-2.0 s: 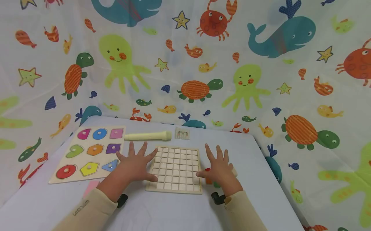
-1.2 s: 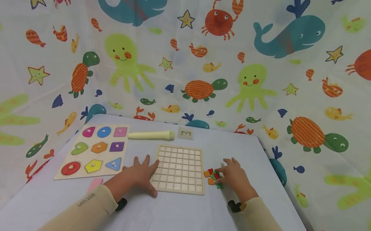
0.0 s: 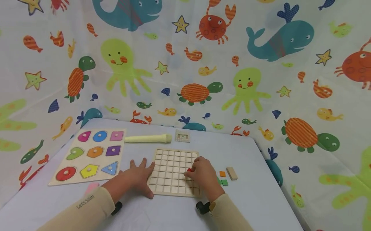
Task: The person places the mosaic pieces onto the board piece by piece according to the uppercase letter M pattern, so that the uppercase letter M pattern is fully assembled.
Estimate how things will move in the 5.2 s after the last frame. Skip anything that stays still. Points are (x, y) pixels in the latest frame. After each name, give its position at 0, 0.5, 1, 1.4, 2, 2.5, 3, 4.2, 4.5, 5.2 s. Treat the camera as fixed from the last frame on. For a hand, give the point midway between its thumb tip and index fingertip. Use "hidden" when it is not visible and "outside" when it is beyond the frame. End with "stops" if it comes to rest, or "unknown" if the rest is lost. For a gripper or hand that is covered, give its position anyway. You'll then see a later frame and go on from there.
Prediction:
red quarter-circle mosaic tile: (190, 171) (179, 168) (169, 166) (162, 164) stops
right hand: (185, 177) (164, 166) (159, 165) (161, 164) (162, 167) (181, 166) (208, 171) (209, 191) stops

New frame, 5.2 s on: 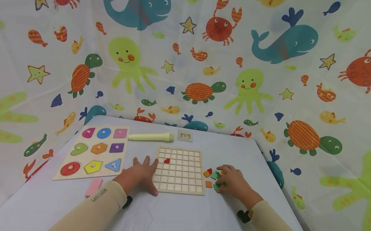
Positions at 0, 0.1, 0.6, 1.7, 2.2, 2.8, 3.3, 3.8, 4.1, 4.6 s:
green square mosaic tile: (219, 184) (219, 184) (211, 177) (178, 160) (174, 161) stops
right hand: (213, 190) (213, 191) (204, 182) (175, 164) (170, 164) (169, 166) (172, 161) (211, 172) (212, 181) (206, 191)

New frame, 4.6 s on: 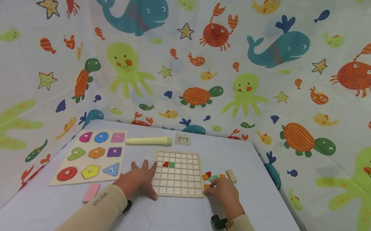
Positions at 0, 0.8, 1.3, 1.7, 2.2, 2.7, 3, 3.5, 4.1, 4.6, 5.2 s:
orange square mosaic tile: (207, 187) (209, 184) (208, 184) (206, 179) (198, 173) (184, 168) hidden hidden hidden hidden (178, 166)
right hand: (205, 192) (205, 188) (204, 188) (203, 184) (193, 178) (180, 173) (176, 171) (173, 170) (175, 168) stops

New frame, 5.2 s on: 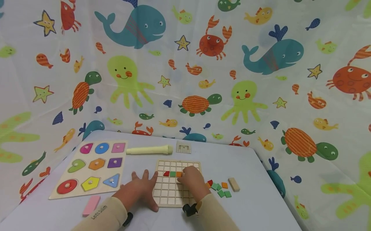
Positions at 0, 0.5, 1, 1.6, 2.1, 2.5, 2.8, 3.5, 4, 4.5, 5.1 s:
green square mosaic tile: (215, 186) (215, 186) (215, 186) (215, 185) (213, 176) (198, 172) (190, 173) (184, 174) stops
right hand: (177, 180) (182, 187) (211, 188) (210, 190) (208, 179) (193, 176) (185, 176) (180, 178) (183, 176) (182, 179) (182, 187)

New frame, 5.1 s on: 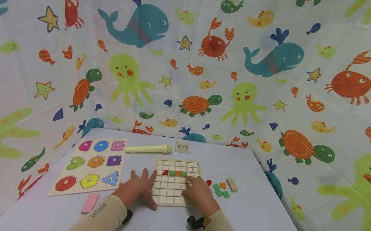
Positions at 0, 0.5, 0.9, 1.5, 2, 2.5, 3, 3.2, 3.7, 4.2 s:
red quarter-circle mosaic tile: (209, 183) (208, 182) (209, 177) (208, 176) (202, 173) (194, 172) (191, 172) stops
right hand: (181, 186) (208, 185) (207, 179) (204, 181) (198, 179) (189, 178) (187, 177) stops

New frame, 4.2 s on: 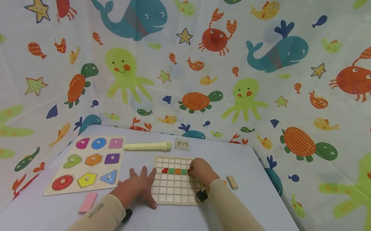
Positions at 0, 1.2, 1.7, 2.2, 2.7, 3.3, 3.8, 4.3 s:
right hand: (186, 176) (188, 177) (188, 173) (202, 170) (218, 184) (216, 195) stops

